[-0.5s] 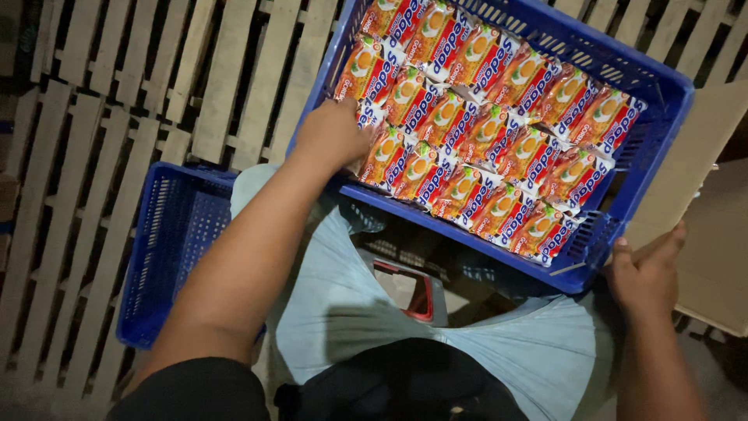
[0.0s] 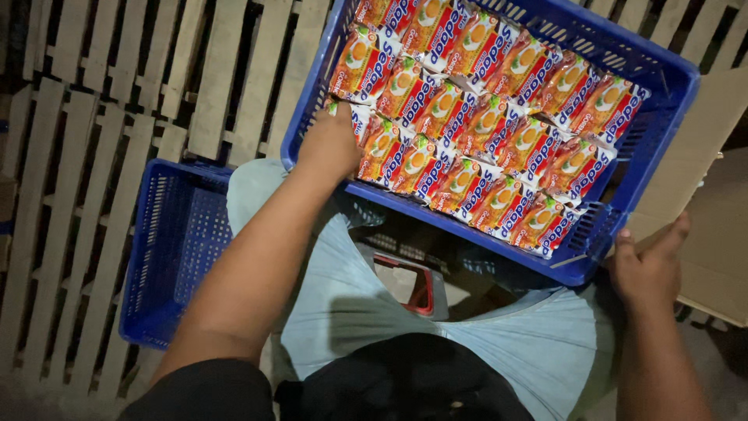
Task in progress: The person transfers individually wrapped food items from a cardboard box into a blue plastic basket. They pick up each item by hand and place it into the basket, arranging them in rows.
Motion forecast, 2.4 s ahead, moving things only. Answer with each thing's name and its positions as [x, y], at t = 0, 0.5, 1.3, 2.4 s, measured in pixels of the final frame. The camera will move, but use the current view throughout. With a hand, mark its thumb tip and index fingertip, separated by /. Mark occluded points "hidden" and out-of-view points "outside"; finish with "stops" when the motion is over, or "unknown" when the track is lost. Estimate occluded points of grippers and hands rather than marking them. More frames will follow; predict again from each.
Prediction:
left hand: [359, 149]/[346, 118] [489, 208]/[469, 200] [530, 232]/[514, 225] [529, 233]/[518, 229]
right hand: [626, 232]/[683, 213] [628, 231]/[686, 211] [622, 236]/[677, 212] [735, 166]/[720, 140]

